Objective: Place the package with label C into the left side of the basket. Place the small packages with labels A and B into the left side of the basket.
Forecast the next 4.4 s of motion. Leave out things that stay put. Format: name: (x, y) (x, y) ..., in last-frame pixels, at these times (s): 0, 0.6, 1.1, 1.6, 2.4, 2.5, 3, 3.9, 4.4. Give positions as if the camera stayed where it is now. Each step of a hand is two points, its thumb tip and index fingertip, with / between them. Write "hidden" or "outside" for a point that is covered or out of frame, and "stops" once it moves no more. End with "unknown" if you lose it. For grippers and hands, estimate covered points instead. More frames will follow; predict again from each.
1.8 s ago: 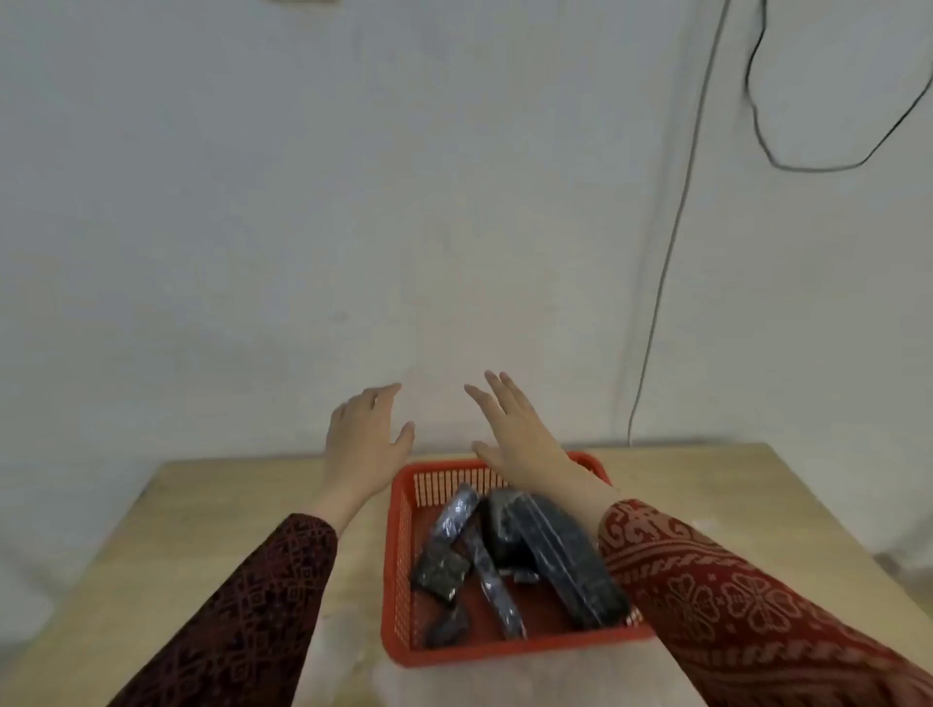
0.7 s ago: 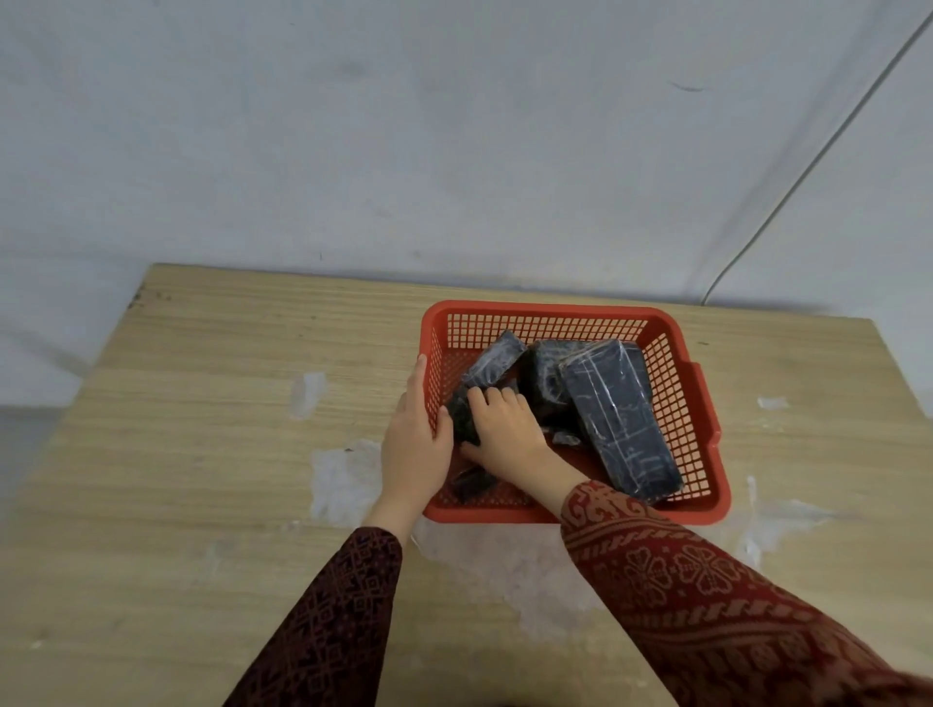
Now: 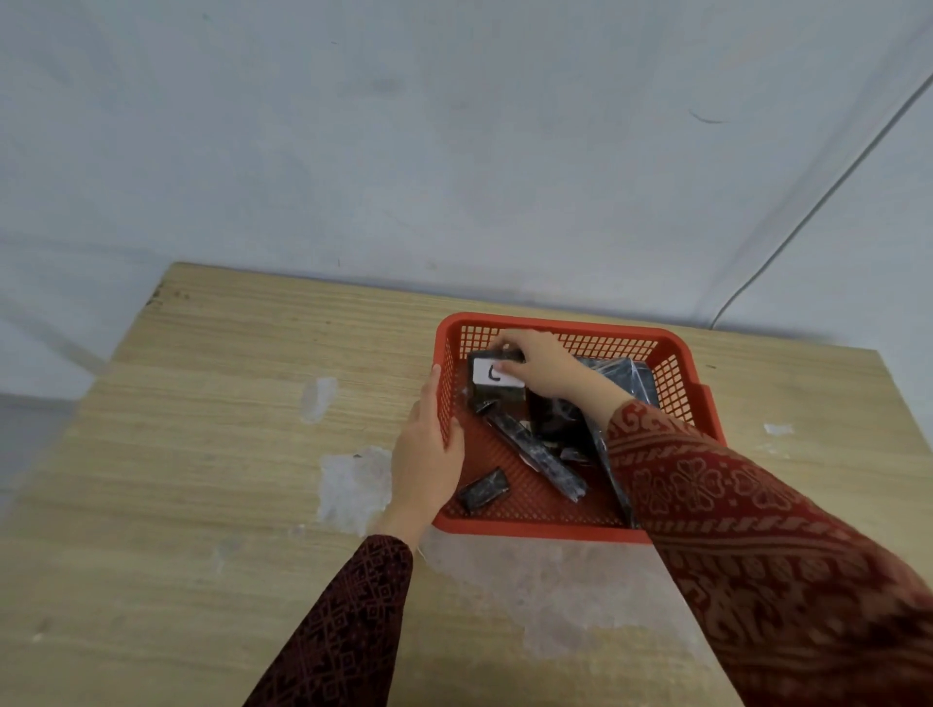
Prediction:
small squarish dark package labeled C: (496, 378) (485, 378) (472, 382) (480, 375) stops
small flat dark package labeled C: (509, 389) (509, 389) (509, 389) (478, 417) (494, 392) (498, 376) (487, 405) (481, 414) (487, 415)
large long black package labeled A: (627, 391) (627, 391) (627, 391) (627, 391) (627, 391) (627, 391) (627, 391) (627, 391) (695, 455)
left hand: (455, 418)/(435, 360) (454, 418)/(435, 361) (455, 418)/(437, 360) (453, 417)/(434, 361) (453, 419)/(435, 361) (453, 419)/(435, 361) (453, 418)/(436, 362) (454, 417)/(437, 363) (527, 418)/(519, 374)
right hand: (494, 365)/(489, 357) (485, 363)/(477, 355) (474, 386)/(484, 362) (506, 441)/(493, 409) (508, 391)/(507, 376) (503, 371)/(507, 356) (476, 411)/(475, 396) (507, 437)/(496, 413) (621, 491)/(677, 425)

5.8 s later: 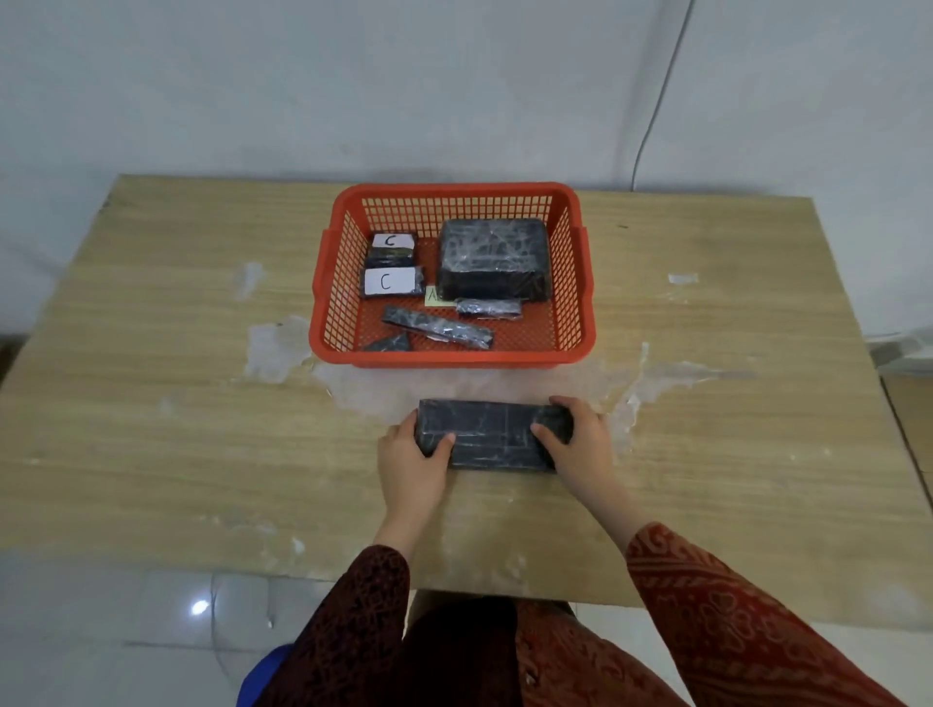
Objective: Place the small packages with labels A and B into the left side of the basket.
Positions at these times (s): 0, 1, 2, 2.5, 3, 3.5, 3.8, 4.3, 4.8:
small short dark package labeled A: (389, 344) (389, 344) (387, 350) (383, 288) (375, 308) stops
small narrow dark package labeled A: (488, 309) (488, 309) (488, 309) (488, 309) (488, 309) (488, 309) (484, 304) (477, 297) (418, 269)
long thin dark package labeled B: (437, 327) (403, 307) (344, 273) (293, 242) stops
left hand: (450, 431)/(426, 411) (346, 312)/(317, 266) (339, 312)/(316, 266) stops
right hand: (533, 427)/(550, 404) (442, 337)/(431, 306) (394, 350)/(379, 330) (380, 282)/(383, 280) (375, 295)/(387, 294) (386, 313)/(393, 296) (442, 293)/(445, 279) (500, 307)/(496, 292) (436, 280)/(442, 282)

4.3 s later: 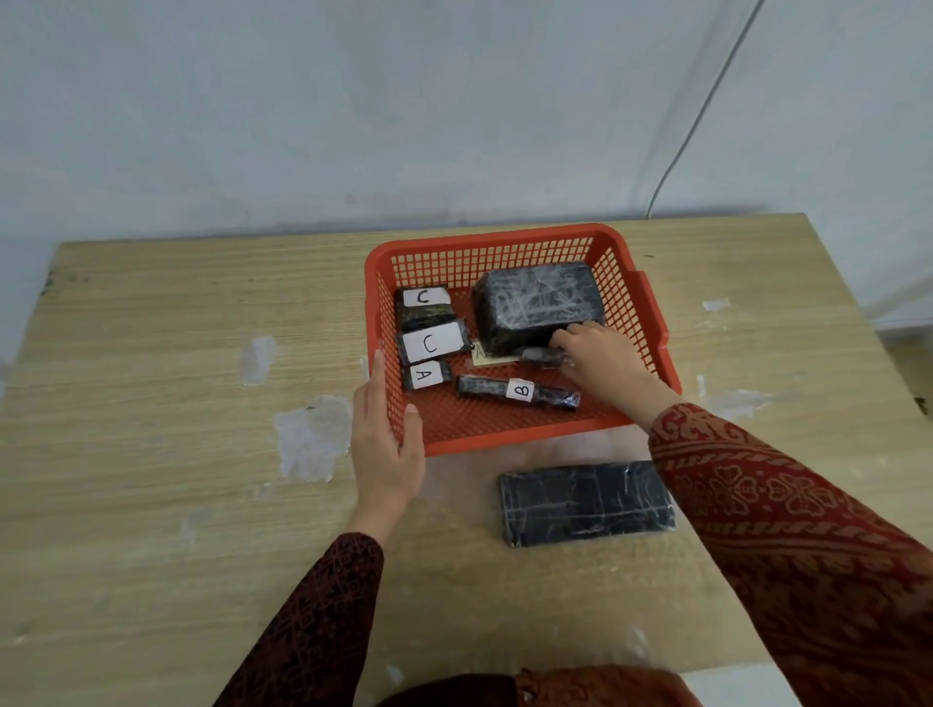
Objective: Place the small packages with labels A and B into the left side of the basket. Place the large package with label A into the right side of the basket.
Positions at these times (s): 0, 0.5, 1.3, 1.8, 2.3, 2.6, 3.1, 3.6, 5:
small narrow dark package labeled A: (545, 357) (498, 342) (449, 394) (433, 395) stops
long thin dark package labeled B: (519, 391) (519, 391) (519, 391) (519, 391) (493, 419) (466, 421) (486, 418) stops
large thick dark package labeled A: (539, 305) (539, 305) (539, 305) (539, 305) (539, 305) (539, 305) (539, 305) (532, 306) (570, 272)
left hand: (406, 403)/(376, 350) (406, 401)/(374, 349) (407, 401)/(375, 347) (406, 402)/(377, 350) (405, 403)/(379, 353) (406, 401)/(380, 350) (415, 393)/(406, 357) (511, 348)/(469, 299) (522, 300)/(487, 289)
right hand: (562, 361)/(551, 344) (501, 345)/(501, 343) (456, 398)/(456, 378) (486, 393)/(487, 370) (541, 423)/(529, 404) (509, 426)/(499, 406) (576, 330)/(577, 310) (565, 354)/(581, 276) (610, 267)/(612, 255)

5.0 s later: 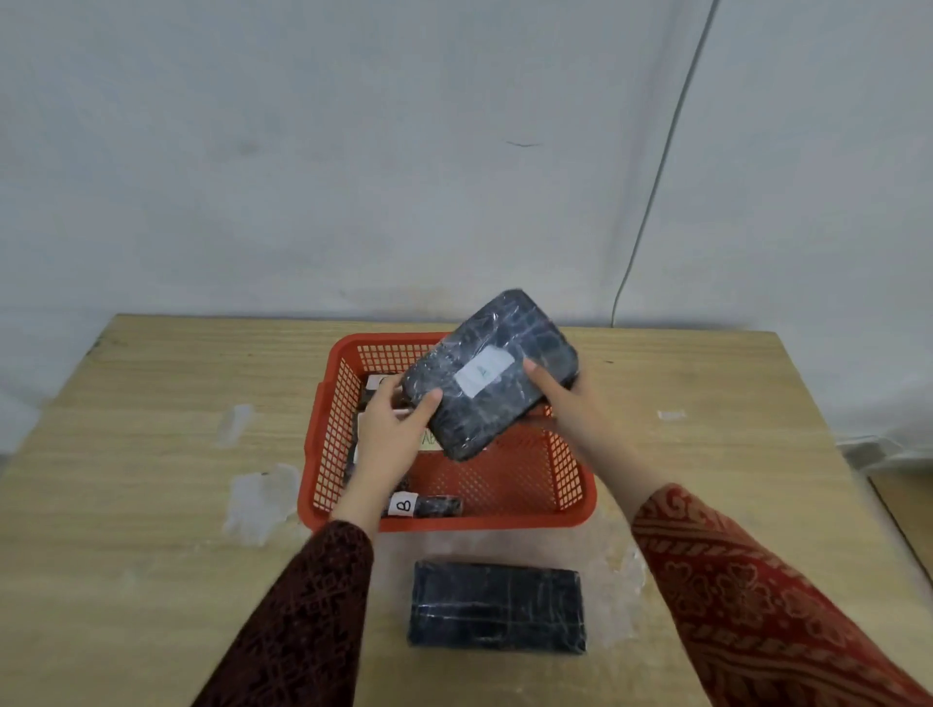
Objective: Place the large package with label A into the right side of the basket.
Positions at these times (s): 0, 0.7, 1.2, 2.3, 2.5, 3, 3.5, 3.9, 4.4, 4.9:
large long black package labeled A: (497, 606) (497, 606) (497, 606) (493, 597) (481, 550) (440, 471) (486, 443) (485, 455) stops
large thick dark package labeled A: (488, 373) (483, 395) stops
left hand: (438, 395)/(417, 382) (442, 391)/(425, 382) (445, 386)/(428, 370) (415, 590)/(421, 581) (413, 573)/(409, 547) (375, 461)/(359, 438) (435, 451)/(426, 433) (451, 476)/(424, 438) (445, 482)/(426, 433) (439, 473)/(428, 442)
right hand: (517, 372)/(533, 361) (504, 413)/(533, 377) (495, 429)/(508, 392) (554, 637)/(552, 573) (563, 529)/(551, 539) (507, 452)/(504, 430) (516, 456)/(567, 421) (499, 473)/(539, 433) (502, 474)/(535, 439) (501, 468)/(512, 472)

